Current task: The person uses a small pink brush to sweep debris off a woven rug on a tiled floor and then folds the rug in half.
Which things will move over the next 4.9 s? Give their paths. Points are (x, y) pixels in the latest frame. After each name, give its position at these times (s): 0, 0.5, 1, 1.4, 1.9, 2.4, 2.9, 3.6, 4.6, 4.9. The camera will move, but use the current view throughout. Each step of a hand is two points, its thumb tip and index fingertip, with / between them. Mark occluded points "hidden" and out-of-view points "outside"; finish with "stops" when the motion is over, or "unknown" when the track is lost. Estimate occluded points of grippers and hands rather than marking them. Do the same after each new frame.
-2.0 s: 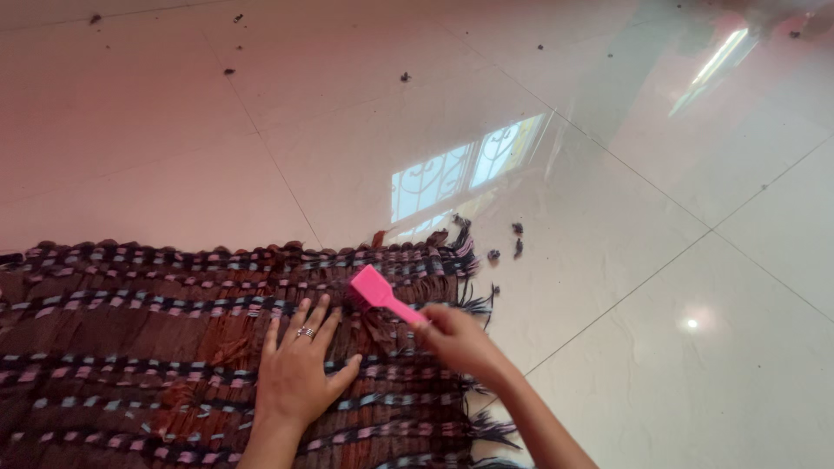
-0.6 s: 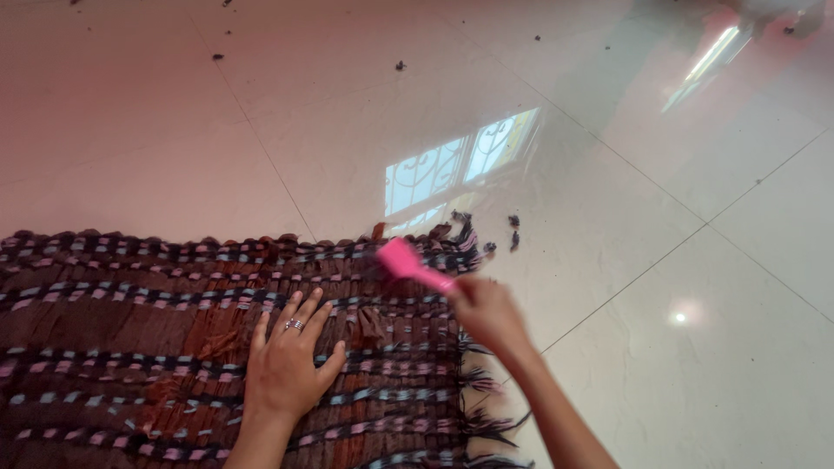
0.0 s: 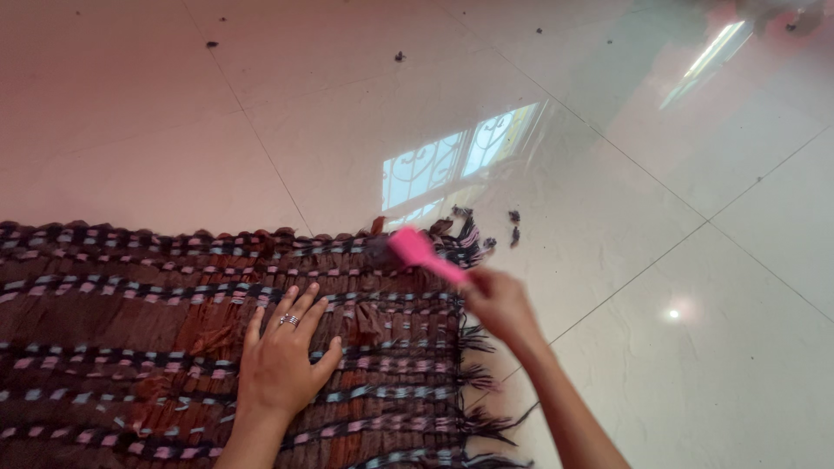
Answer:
small pink brush: (431, 262) (391, 271) (370, 273) (515, 226) (480, 238) (391, 263) (347, 274) (472, 236) (470, 235) (505, 215)
right hand: (462, 284)/(458, 282) (420, 301)/(420, 301) (405, 306)/(400, 307) (526, 258)/(532, 256) (494, 265)/(496, 260) (425, 291)/(416, 281) (403, 326)/(382, 298) (506, 256)/(513, 256) (511, 258)/(518, 257) (524, 243)/(533, 243)

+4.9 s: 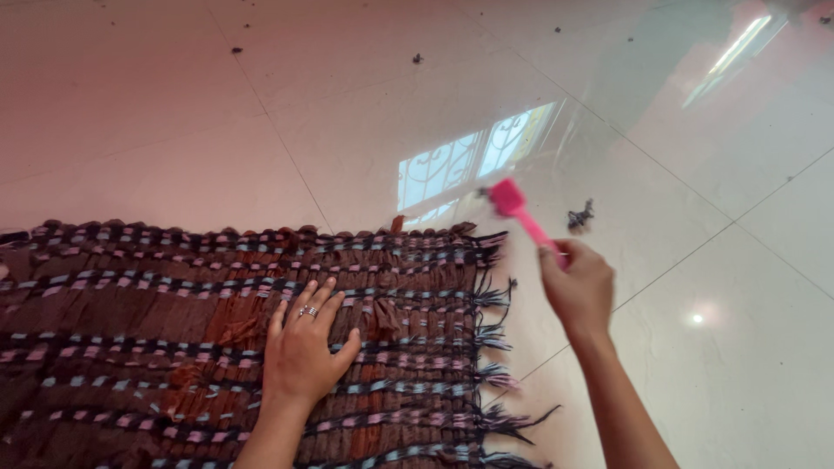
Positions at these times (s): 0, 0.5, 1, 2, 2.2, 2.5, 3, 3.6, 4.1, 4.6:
small pink brush: (524, 219) (477, 227) (357, 288) (311, 346) stops
gray tuft of lint: hidden hidden (303, 263) (254, 339) (256, 342) (255, 337) (254, 333) (254, 333) (254, 347) hidden
left hand: (353, 332)/(340, 291) (352, 331)/(339, 290) (330, 320)/(278, 270) (261, 342)/(270, 337) (259, 349)/(271, 342) (257, 351)/(271, 339) (264, 354)/(267, 343) (242, 354)/(250, 347) (253, 344)/(262, 345) (288, 347)/(268, 355)
right hand: (543, 247)/(552, 247) (508, 255)/(508, 260) (426, 302)/(416, 314) (379, 332)/(378, 347) (378, 330)/(380, 346) (379, 326)/(382, 343) (380, 325)/(383, 344) (381, 327)/(382, 344) (380, 333)/(381, 351) (378, 332)/(379, 351)

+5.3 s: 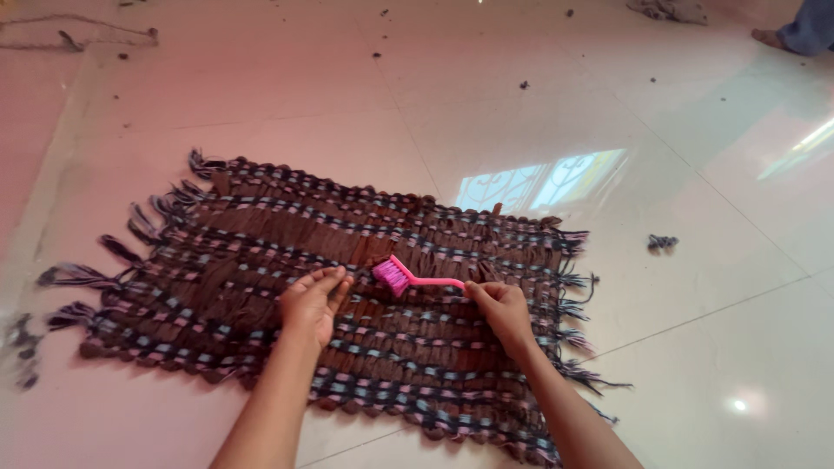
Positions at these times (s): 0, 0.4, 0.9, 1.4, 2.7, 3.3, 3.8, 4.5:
small pink brush: (414, 280) (414, 279) (304, 271) (340, 264) (343, 264) (400, 246) (474, 272) (503, 340)
left hand: (339, 271)/(334, 273) (217, 272)/(213, 274) (90, 298)/(85, 302) (115, 297)/(109, 295) (51, 274)/(49, 296) (293, 271)/(274, 264) (414, 427)/(425, 344) (436, 407)/(448, 366)
right hand: (470, 284)/(466, 297) (468, 287)/(469, 289) (355, 285)/(362, 291) (389, 282)/(398, 284) (387, 281)/(398, 284) (417, 278)/(416, 291) (474, 317)/(482, 324) (516, 373)/(513, 368)

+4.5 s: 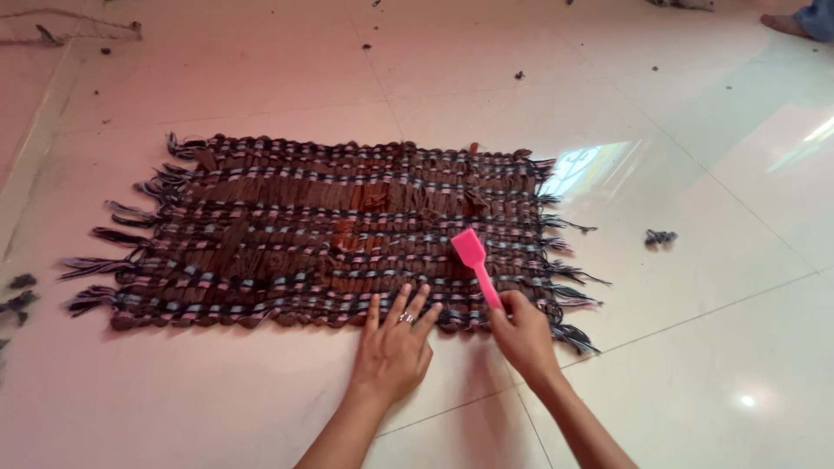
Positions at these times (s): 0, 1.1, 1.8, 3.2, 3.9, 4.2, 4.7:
small pink brush: (480, 270) (591, 291) (545, 305) (489, 312) (505, 311) (591, 289) (611, 313)
right hand: (494, 297)/(492, 296) (600, 291)/(607, 296) (557, 309)/(551, 309) (504, 320)/(507, 311) (528, 315)/(530, 311) (597, 291)/(604, 284) (614, 317)/(630, 317)

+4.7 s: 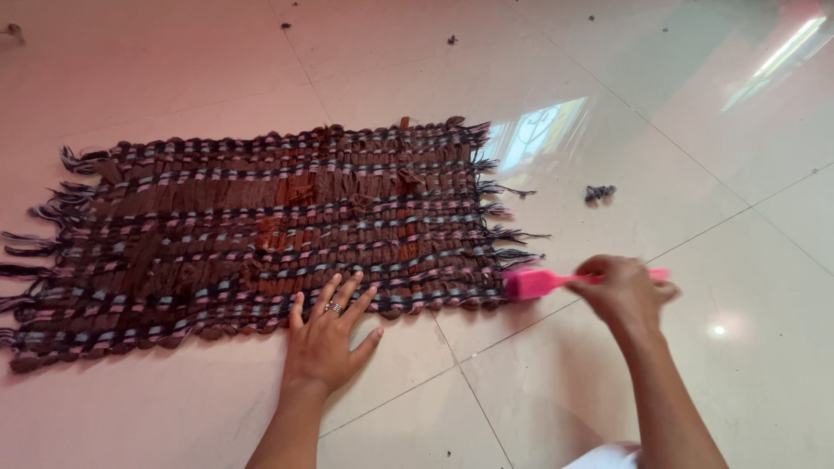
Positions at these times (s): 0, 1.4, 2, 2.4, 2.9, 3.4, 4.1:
small pink brush: (563, 280) (573, 268) (509, 263) (474, 260) (562, 232) (549, 251) (549, 246)
left hand: (378, 332)/(374, 285) (377, 333)/(372, 285) (377, 334)/(373, 285) (378, 332)/(374, 284) (381, 332)/(376, 284) (378, 332)/(374, 285) (380, 327)/(354, 306)
right hand: (565, 284)/(581, 282) (587, 275)/(592, 277) (523, 269)/(533, 266) (495, 282)/(489, 267) (570, 254)/(581, 248) (560, 273)/(568, 271) (567, 266)/(571, 259)

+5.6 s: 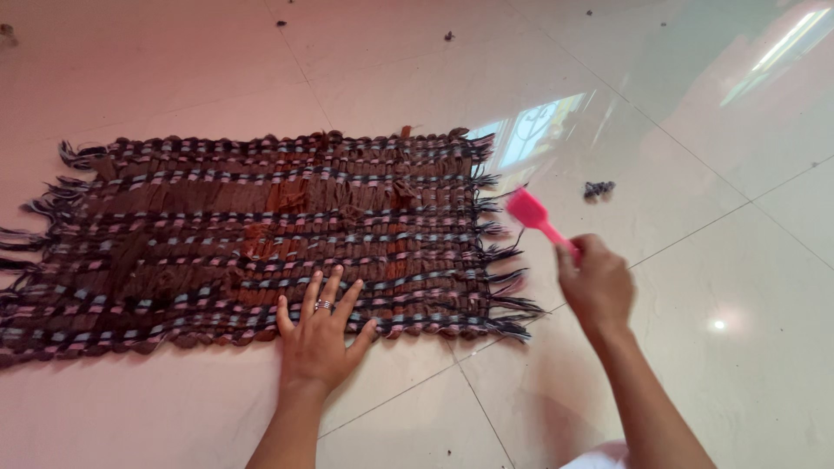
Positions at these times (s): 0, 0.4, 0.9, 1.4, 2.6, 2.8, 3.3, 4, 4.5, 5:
small pink brush: (546, 228) (476, 258) (443, 256) (514, 219) (471, 253) (472, 231) (496, 231) (574, 227) (446, 279) (424, 271)
right hand: (555, 246)/(568, 248) (507, 270)/(503, 267) (472, 286)/(466, 280) (540, 246)/(546, 242) (518, 265)/(521, 261) (514, 261)/(513, 253) (539, 256)/(539, 248) (598, 252)/(611, 253) (497, 288)/(501, 278) (467, 290)/(471, 293)

